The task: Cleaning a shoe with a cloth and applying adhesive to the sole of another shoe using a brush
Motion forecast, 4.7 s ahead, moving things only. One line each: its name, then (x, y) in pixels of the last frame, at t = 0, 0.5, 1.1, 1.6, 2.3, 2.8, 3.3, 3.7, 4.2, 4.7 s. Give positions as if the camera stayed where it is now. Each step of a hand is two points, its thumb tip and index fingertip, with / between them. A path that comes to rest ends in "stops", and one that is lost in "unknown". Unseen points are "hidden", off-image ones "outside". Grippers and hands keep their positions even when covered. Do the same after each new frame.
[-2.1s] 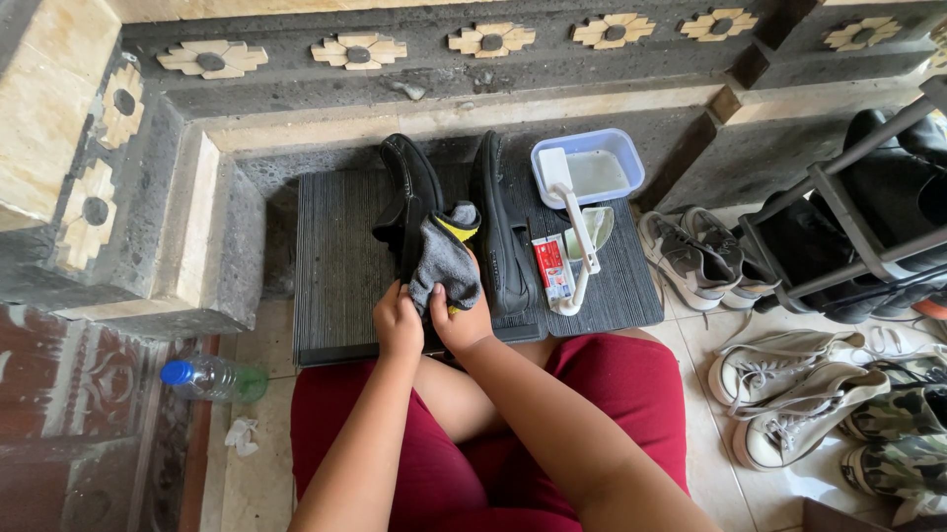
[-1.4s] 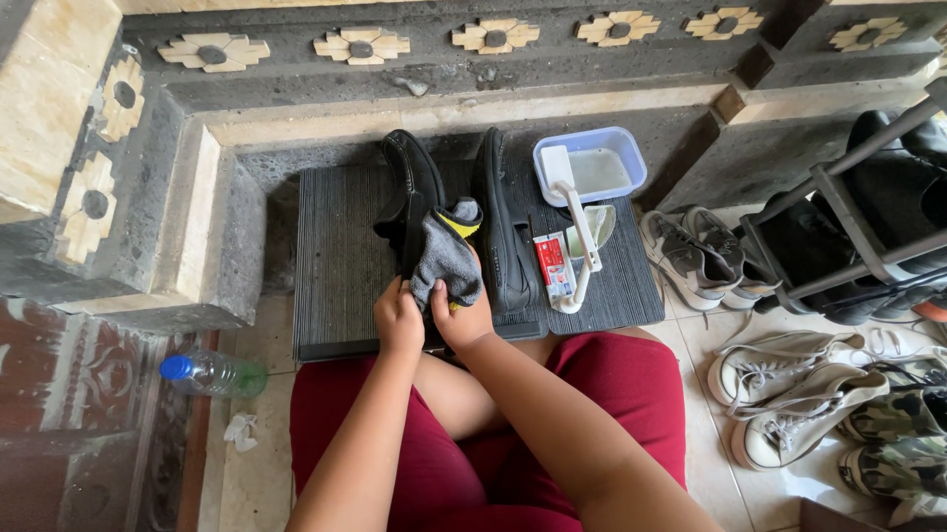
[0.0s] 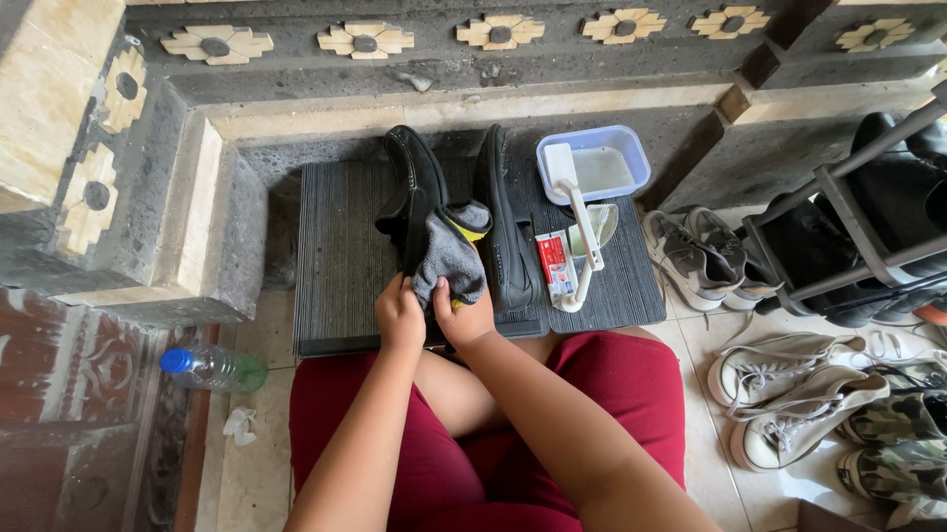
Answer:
gray and yellow cloth: (451, 251) (449, 255) (450, 252) (450, 250) (451, 252) (451, 252) (451, 249) (451, 249) (449, 228) (430, 170)
black leather loafer: (416, 201) (417, 201) (416, 201) (416, 200) (417, 200) (417, 200) (417, 199) (417, 199) (419, 193) (410, 226)
left hand: (404, 283)/(414, 270) (404, 282)/(416, 270) (403, 282)/(413, 268) (405, 280)/(413, 268) (404, 282)/(416, 270) (404, 282)/(415, 269) (404, 280)/(414, 269) (404, 279)/(415, 267) (407, 279)/(420, 281) (406, 286)/(422, 288)
right hand: (433, 273)/(459, 237) (443, 275)/(470, 233) (438, 272)/(467, 232) (434, 271)/(458, 236) (436, 271)/(466, 231) (436, 272)/(468, 231) (437, 271)/(467, 230) (435, 271)/(467, 231) (431, 249)/(460, 222) (420, 207)/(444, 157)

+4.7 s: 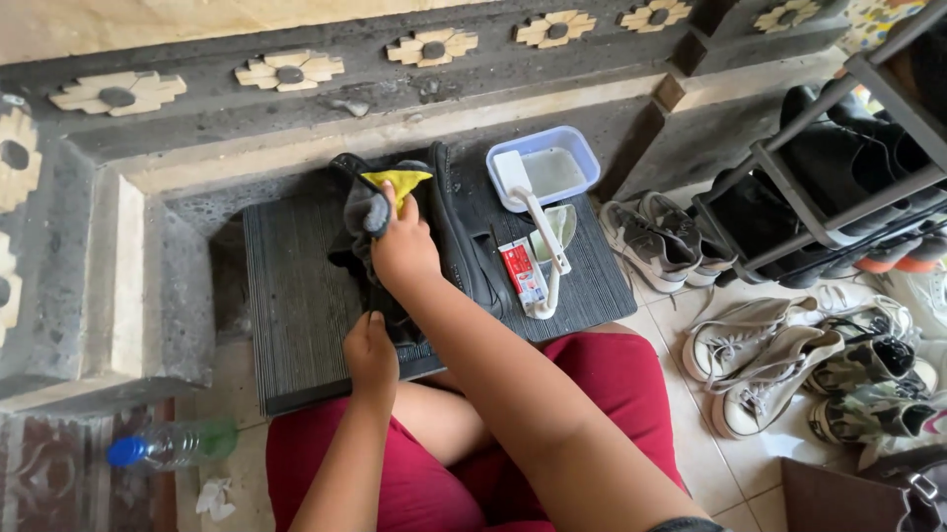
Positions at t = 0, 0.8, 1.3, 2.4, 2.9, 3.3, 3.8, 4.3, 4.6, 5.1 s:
gray and yellow cloth: (379, 199) (360, 191) (381, 225) (378, 204) (378, 212) (377, 220) stops
left hand: (373, 321)/(390, 319) (375, 314)/(394, 323) (376, 309)/(393, 327) (383, 310)/(402, 317) (379, 308)/(398, 313) (376, 308)/(395, 319) (375, 311)/(379, 336) stops
right hand: (375, 239)/(392, 184) (372, 209)/(379, 189) (386, 249)/(410, 211) (377, 229)/(373, 193) (375, 240)/(378, 204) (378, 253)/(381, 216) stops

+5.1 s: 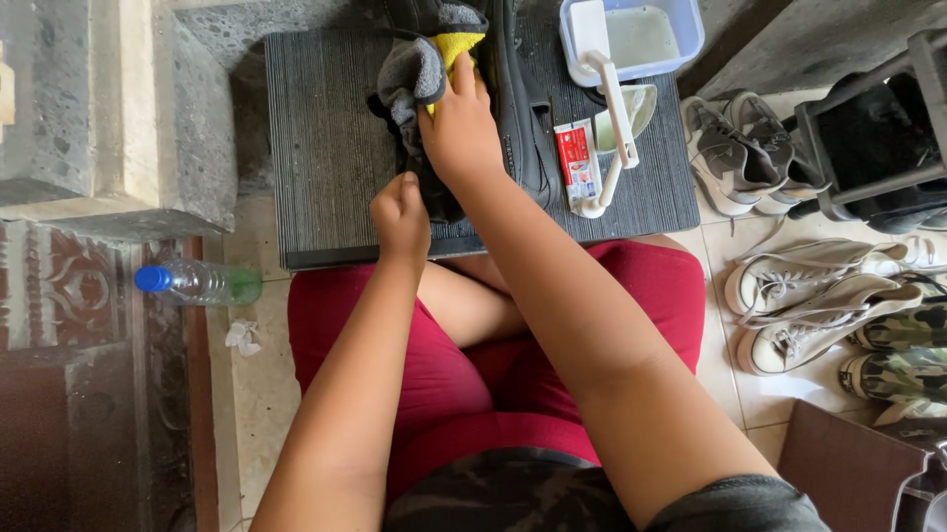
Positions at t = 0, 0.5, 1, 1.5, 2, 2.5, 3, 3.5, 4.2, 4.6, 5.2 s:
gray and yellow cloth: (429, 65) (428, 65) (428, 64) (429, 65) (429, 66) (430, 66) (430, 65) (430, 66) (432, 66) (432, 67) (441, 146)
black leather loafer: (413, 126) (412, 126) (412, 126) (412, 128) (412, 129) (413, 129) (413, 128) (413, 129) (415, 129) (415, 129) (424, 84)
left hand: (407, 178)/(406, 209) (407, 179)/(406, 208) (408, 178)/(409, 208) (408, 178)/(407, 209) (408, 180)/(407, 210) (408, 180)/(407, 211) (409, 179)/(408, 209) (409, 179)/(410, 209) (410, 179)/(411, 209) (410, 180)/(410, 210) (394, 175)/(419, 182)
right hand: (423, 107)/(430, 63) (424, 108)/(432, 66) (424, 108)/(431, 64) (426, 109)/(432, 65) (424, 110)/(433, 64) (424, 111)/(433, 63) (424, 111)/(434, 64) (425, 110)/(434, 64) (425, 110)/(435, 64) (425, 112)/(435, 67) (434, 181)/(444, 146)

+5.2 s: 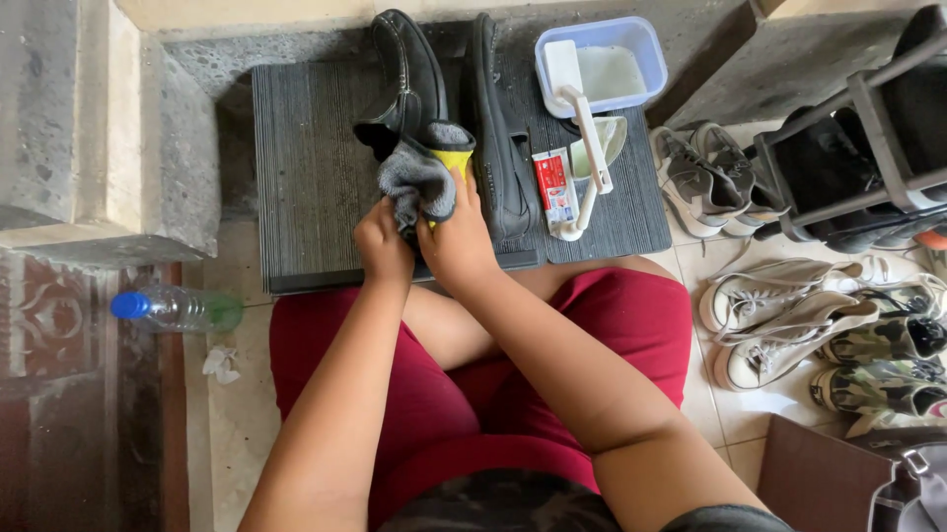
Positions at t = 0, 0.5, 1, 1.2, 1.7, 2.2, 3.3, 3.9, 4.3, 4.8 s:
gray and yellow cloth: (426, 174) (414, 122) (411, 78) (408, 86) (407, 142) (417, 161) hidden (413, 175) (410, 156) (409, 150)
black leather loafer: (410, 115) (406, 99) (407, 151) (409, 155) (401, 179) (406, 191) (410, 193) (405, 191) (399, 186) (395, 180)
left hand: (380, 201)/(404, 208) (389, 201)/(395, 232) (390, 206)/(392, 238) (393, 205)/(397, 235) (392, 209)/(400, 233) (394, 211)/(400, 236) (389, 209)/(392, 242) (384, 209)/(388, 242) (387, 209)/(397, 237) (387, 206)/(401, 230)
right hand: (420, 207)/(429, 174) (401, 152)/(420, 125) (405, 106)/(414, 50) (408, 116)/(424, 54) (408, 173)/(416, 116) (413, 184)/(415, 140) unknown

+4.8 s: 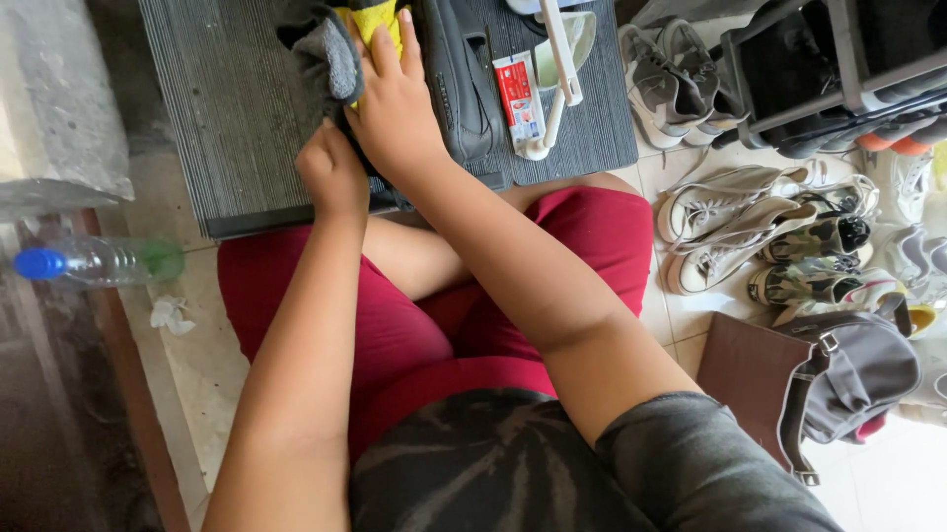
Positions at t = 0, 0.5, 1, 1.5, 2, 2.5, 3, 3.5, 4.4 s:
gray and yellow cloth: (345, 50) (344, 73) (348, 57) (346, 46) (344, 39) (348, 40) (351, 37) (343, 34) (354, 43)
left hand: (327, 122)/(348, 149) (324, 121)/(340, 155) (329, 124)/(349, 147) (326, 124)/(346, 150) (325, 120)/(347, 149) (329, 129)/(349, 127) (330, 125)/(346, 154) stops
right hand: (350, 101)/(341, 30) (344, 94)/(340, 61) (348, 95)/(335, 29) (349, 101)/(338, 25) (340, 101)/(337, 20) (347, 93)/(332, 23) (348, 93)/(339, 23) (345, 101)/(337, 19) (354, 95)/(345, 23)

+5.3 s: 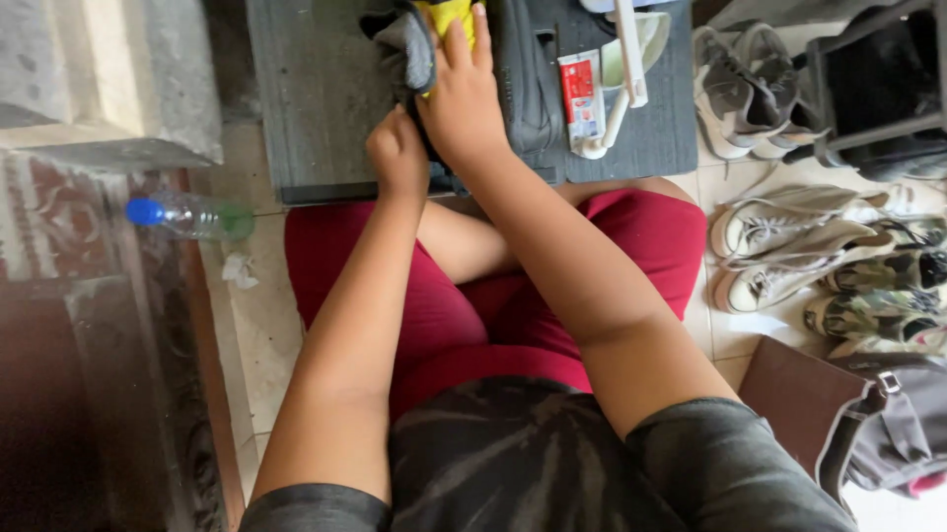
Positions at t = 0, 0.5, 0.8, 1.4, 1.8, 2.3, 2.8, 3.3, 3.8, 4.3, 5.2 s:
gray and yellow cloth: (426, 35) (419, 40) (423, 32) (424, 37) (423, 41) (420, 50) (419, 24) outside outside outside outside
black leather loafer: (408, 74) (403, 77) (404, 69) (405, 74) (406, 77) (406, 81) (402, 62) (403, 60) (406, 61) (405, 51) (413, 28)
right hand: (416, 80)/(410, 14) (407, 95)/(410, 21) (413, 82)/(409, 14) (415, 86)/(419, 24) (420, 84)/(411, 17) (423, 87)/(417, 26) (410, 82)/(408, 6) (407, 29)/outside (404, 3)/outside (408, 10)/outside outside

